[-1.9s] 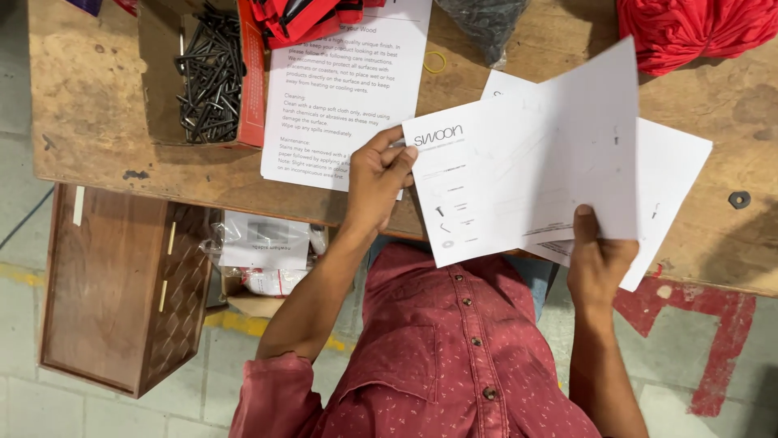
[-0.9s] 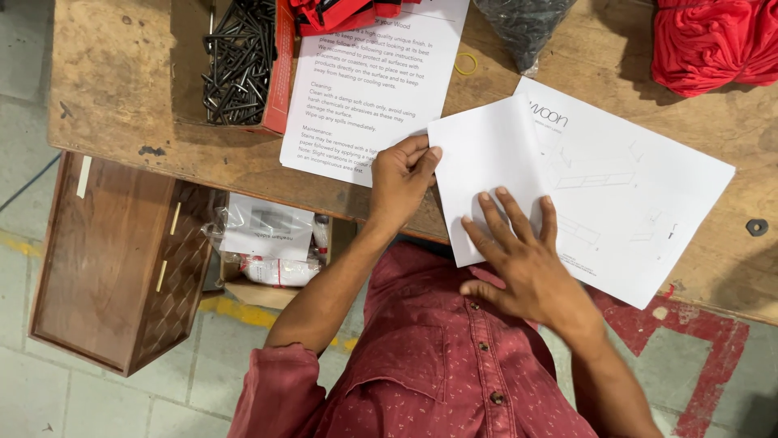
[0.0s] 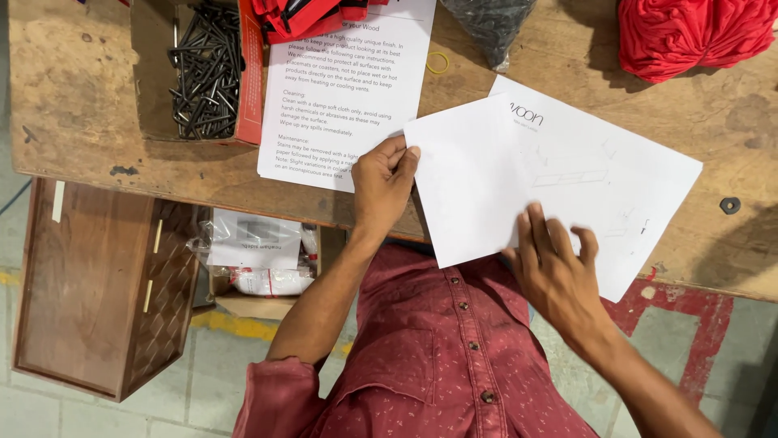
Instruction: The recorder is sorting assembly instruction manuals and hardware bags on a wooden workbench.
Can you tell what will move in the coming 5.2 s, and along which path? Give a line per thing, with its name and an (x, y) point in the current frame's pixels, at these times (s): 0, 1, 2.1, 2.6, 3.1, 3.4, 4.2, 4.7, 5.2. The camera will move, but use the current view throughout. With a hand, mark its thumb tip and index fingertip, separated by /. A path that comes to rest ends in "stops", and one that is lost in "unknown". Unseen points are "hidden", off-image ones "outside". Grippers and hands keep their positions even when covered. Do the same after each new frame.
white instruction sheet: (472, 180) (518, 121) (476, 142) (468, 146) (467, 143) (468, 141) (472, 141) (491, 159) (477, 159)
left hand: (416, 149)/(417, 138) (515, 239)/(515, 182) (433, 227)/(450, 207) (444, 218)/(449, 206) (447, 216)/(451, 199) (434, 219)/(460, 194) (492, 214)/(507, 165) (500, 143)/(498, 93) (483, 125)/(497, 77)
right hand: (507, 250)/(529, 215) (542, 166)/(551, 159) (510, 193)/(495, 161) (497, 206)/(458, 179) (497, 206)/(459, 179) (495, 204)/(460, 178) (547, 194)/(536, 165) (540, 218)/(529, 186) (507, 159)/(504, 112)

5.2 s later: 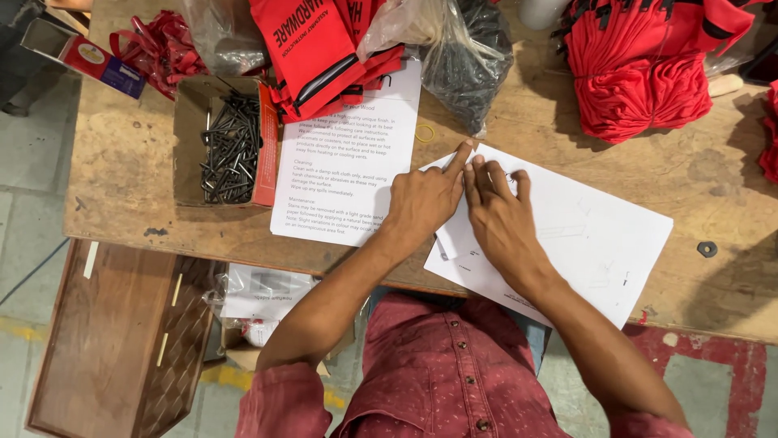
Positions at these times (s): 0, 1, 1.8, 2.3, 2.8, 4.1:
white instruction sheet: (457, 204) (493, 225) (482, 236) (468, 263) (480, 216) (576, 183)
red hardware pouch: hidden hidden outside (568, 145) (452, 148) (441, 169)
left hand: (461, 177)/(468, 138) (437, 200)/(454, 188) (442, 225)/(449, 216) (427, 232)/(430, 229) (441, 217)/(443, 205) (483, 187)/(489, 183)
right hand: (482, 204)/(475, 165) (515, 232)/(511, 224) outside (539, 212)/(534, 205) (566, 215)/(532, 187) (583, 208)/(576, 188)

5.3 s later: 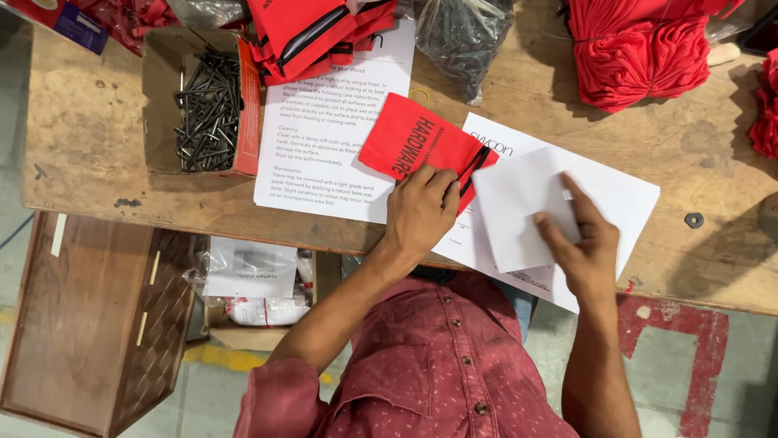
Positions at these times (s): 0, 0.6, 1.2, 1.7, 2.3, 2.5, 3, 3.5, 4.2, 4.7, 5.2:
white instruction sheet: (525, 212) (485, 224) (484, 223) (499, 216) (498, 213) (496, 218) (505, 207) (513, 207) (513, 213) (518, 208) (520, 212)
red hardware pouch: (423, 146) (421, 130) (427, 128) (452, 126) (444, 137) (453, 126) (470, 121) (482, 122) (486, 135) (483, 133) (497, 139)
left hand: (456, 184)/(453, 179) (474, 164)/(469, 166) (468, 176)/(476, 165) (457, 194)/(467, 180) (481, 197)/(479, 167) (494, 186)/(510, 167) (478, 194)/(493, 169) (472, 203)/(480, 185) (470, 214)/(465, 182) (460, 206)/(456, 172) (496, 222)/(482, 178)
right hand: (542, 214)/(568, 174) (506, 218)/(509, 183) (506, 216)/(515, 188) (525, 226)/(520, 222) (518, 216)/(517, 209) (513, 214)/(512, 205) (519, 211)/(516, 206) (536, 202)/(532, 204) (533, 206)/(530, 206) (523, 220)/(526, 207) (527, 219)/(531, 224)

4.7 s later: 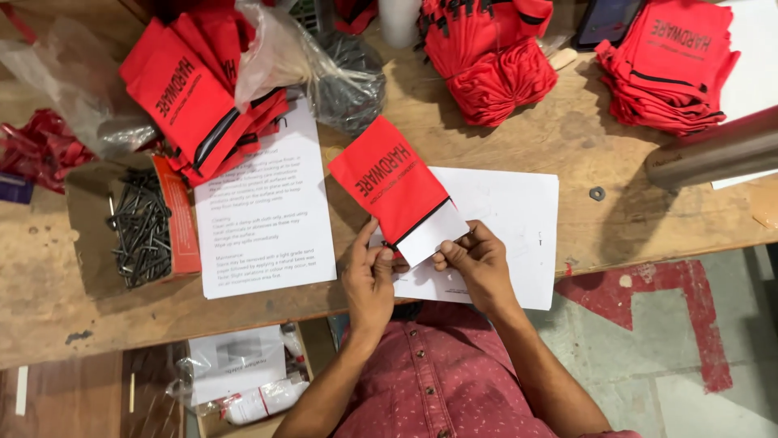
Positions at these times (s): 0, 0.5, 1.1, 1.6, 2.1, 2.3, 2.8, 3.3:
left hand: (388, 248)/(375, 220) (410, 253)/(381, 221) (415, 238)/(397, 210) (412, 245)/(399, 221) (409, 244)/(398, 221) (409, 243)/(398, 220) (407, 242)/(396, 219) (404, 239)/(394, 215)
right hand: (446, 243)/(446, 230) (450, 241)/(455, 244) (636, 7)/outside (614, 4)/outside outside outside outside outside

